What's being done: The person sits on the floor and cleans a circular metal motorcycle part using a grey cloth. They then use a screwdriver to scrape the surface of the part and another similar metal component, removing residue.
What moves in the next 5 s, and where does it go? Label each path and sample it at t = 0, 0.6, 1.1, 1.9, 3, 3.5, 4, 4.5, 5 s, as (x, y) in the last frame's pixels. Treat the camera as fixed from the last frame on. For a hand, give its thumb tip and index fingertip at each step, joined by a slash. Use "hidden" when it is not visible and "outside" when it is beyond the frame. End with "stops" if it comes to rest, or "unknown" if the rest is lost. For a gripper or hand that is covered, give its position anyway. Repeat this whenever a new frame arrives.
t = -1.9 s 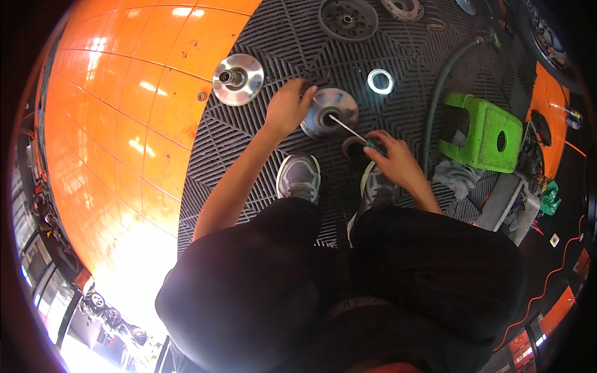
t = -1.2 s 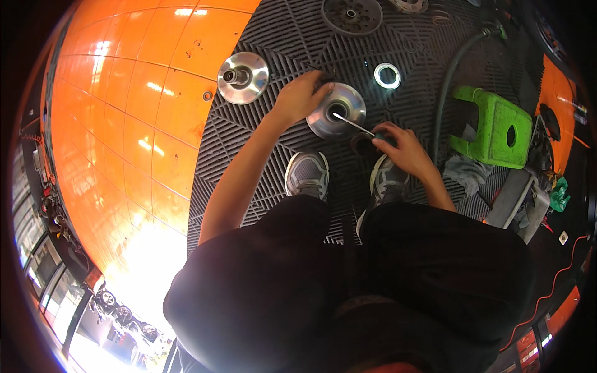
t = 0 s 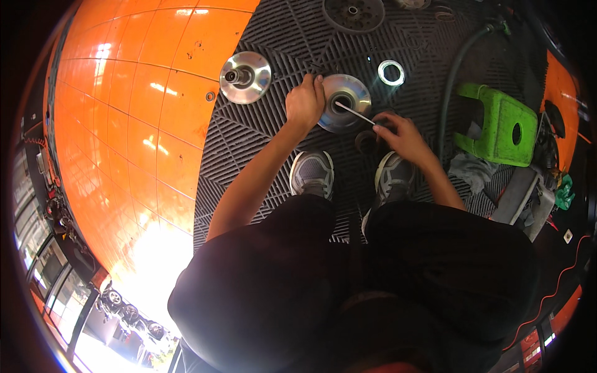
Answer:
left hand: (321, 79)/(315, 86) (319, 86)/(315, 92) (339, 76)/(331, 79) (337, 77)/(330, 85) (336, 78)/(330, 86) (334, 77)/(329, 86) (334, 74)/(328, 81) (331, 77)/(326, 87) (334, 78)/(327, 90)

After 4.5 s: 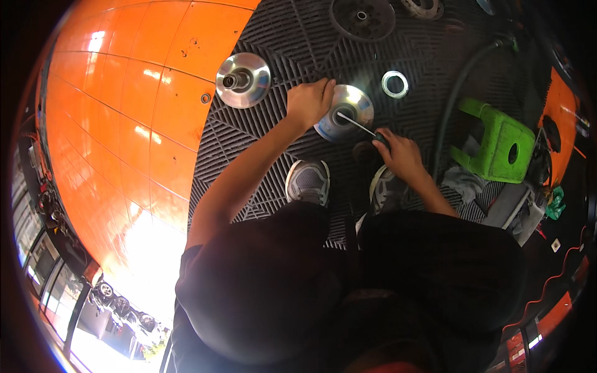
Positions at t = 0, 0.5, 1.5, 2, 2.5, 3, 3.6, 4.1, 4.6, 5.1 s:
left hand: (333, 84)/(326, 93) (335, 85)/(327, 96) (333, 80)/(326, 90) (329, 83)/(323, 95) (318, 88)/(309, 97) (340, 75)/(330, 84) stops
right hand: (374, 143)/(378, 131) (372, 142)/(377, 132) (372, 135)/(372, 132) (369, 140)/(373, 140) (363, 139)/(370, 136) (362, 140)/(371, 136) (361, 136)/(364, 144) (362, 131)/(372, 154) (359, 132)/(368, 138) (362, 134)/(372, 136)

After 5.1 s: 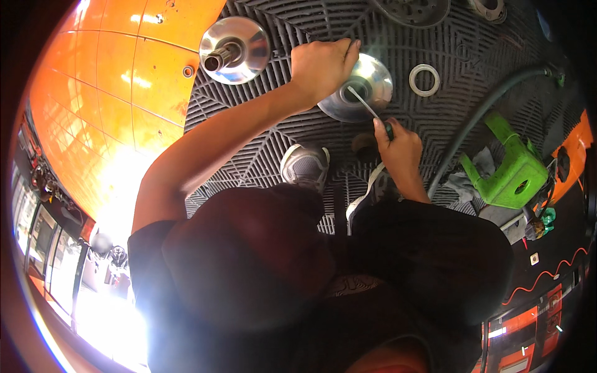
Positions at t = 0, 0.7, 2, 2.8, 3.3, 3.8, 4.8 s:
shiny metal pulley disc with center bore: (354, 89) (358, 88) (371, 74) (370, 80) (367, 72) (365, 64) (369, 73)
screwdriver with dark green handle: (372, 112) (369, 115) (398, 106) (445, 120) (403, 115) (392, 93) (385, 91)
left hand: (358, 47)/(343, 58) (363, 48)/(346, 60) (336, 53)/(321, 59) (360, 35)/(348, 44) (356, 30)/(342, 33) (359, 27)/(343, 31) (360, 32)/(347, 42)
right hand: (375, 121)/(384, 121) (370, 125)/(368, 143) (406, 121)/(412, 111) (440, 140)/(441, 129) (409, 135)/(414, 121) (398, 111)/(403, 97) (392, 110)/(396, 94)

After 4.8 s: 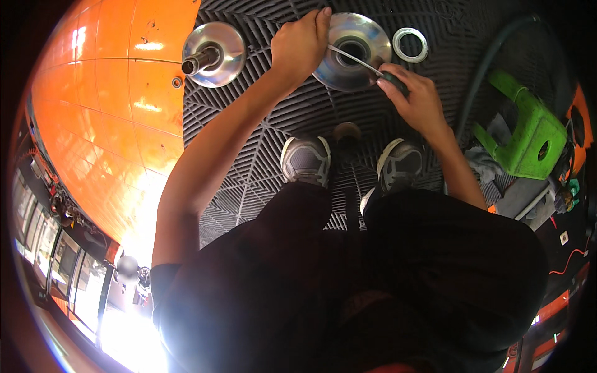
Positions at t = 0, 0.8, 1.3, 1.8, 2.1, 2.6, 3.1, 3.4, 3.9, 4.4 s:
shiny metal pulley disc with center bore: (351, 52) (342, 49) (341, 41) (338, 44) (336, 46) (345, 59) (344, 71) (345, 68) stops
screwdriver with dark green handle: (371, 68) (380, 69) (379, 67) (372, 69) (367, 72) (374, 87) (376, 100) (374, 97) stops
left hand: (328, 13)/(322, 28) (328, 4)/(322, 21) outside/(319, 18) (323, 0)/(316, 23) (316, 3)/(309, 22) (320, 23)/(313, 33) (333, 30)/(328, 44) stops
right hand: (383, 86)/(384, 69) (392, 87)/(394, 75) (390, 81)/(386, 75) (381, 85)/(383, 72) (375, 88)/(378, 79) (385, 105)/(389, 91) (386, 115)/(390, 99) (383, 114)/(388, 98) (386, 110)/(385, 106) (382, 111)/(389, 102)

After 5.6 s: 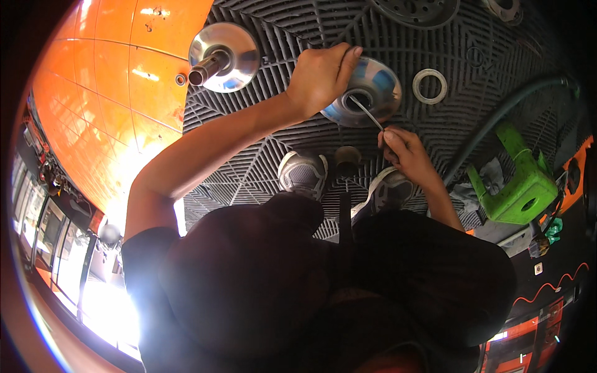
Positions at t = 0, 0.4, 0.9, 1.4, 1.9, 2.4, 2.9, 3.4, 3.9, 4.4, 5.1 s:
shiny metal pulley disc with center bore: (360, 94) (362, 94) (365, 93) (366, 89) (370, 87) (369, 83) (366, 69) (363, 65) (362, 78) (369, 102) (368, 106)
screwdriver with dark green handle: (377, 123) (375, 122) (375, 124) (372, 123) (383, 118) (379, 118) (379, 104) (381, 99) (395, 101) (390, 124) (380, 123)
left hand: (357, 52)/(351, 64) (358, 52)/(351, 66) (356, 49)/(348, 61) (356, 46)/(348, 58) (354, 45)/(347, 59) (344, 53)/(338, 63) (340, 71)/(339, 63) (342, 64)/(341, 61) (342, 74)/(356, 74) (354, 104)/(367, 98) (355, 111)/(361, 99)
right hand: (385, 133)/(381, 147) (375, 139)/(387, 132) (371, 140)/(379, 134) (370, 139)/(367, 146) (377, 135)/(392, 128) (377, 140)/(382, 133) (381, 134)/(388, 116) (383, 120)/(390, 97) (411, 130)/(409, 97) (402, 150)/(399, 122) (400, 163)/(398, 133)

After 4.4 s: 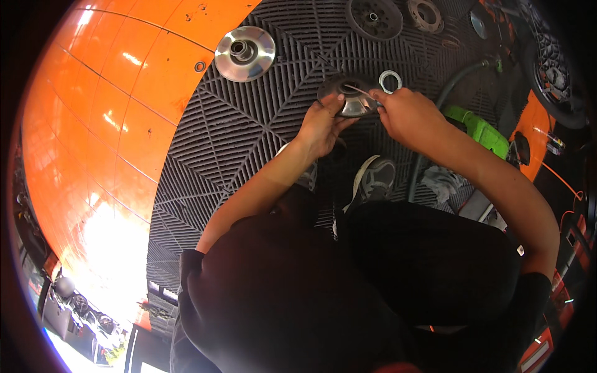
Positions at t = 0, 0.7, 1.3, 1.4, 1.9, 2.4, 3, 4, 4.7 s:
right hand: (383, 111)/(375, 96) (383, 123)/(376, 105) (372, 117)/(369, 106) (374, 118)/(371, 106) (379, 119)/(370, 99) (371, 106)/(365, 99) (373, 110)/(367, 99) (377, 113)/(369, 97) (375, 104)/(367, 99)

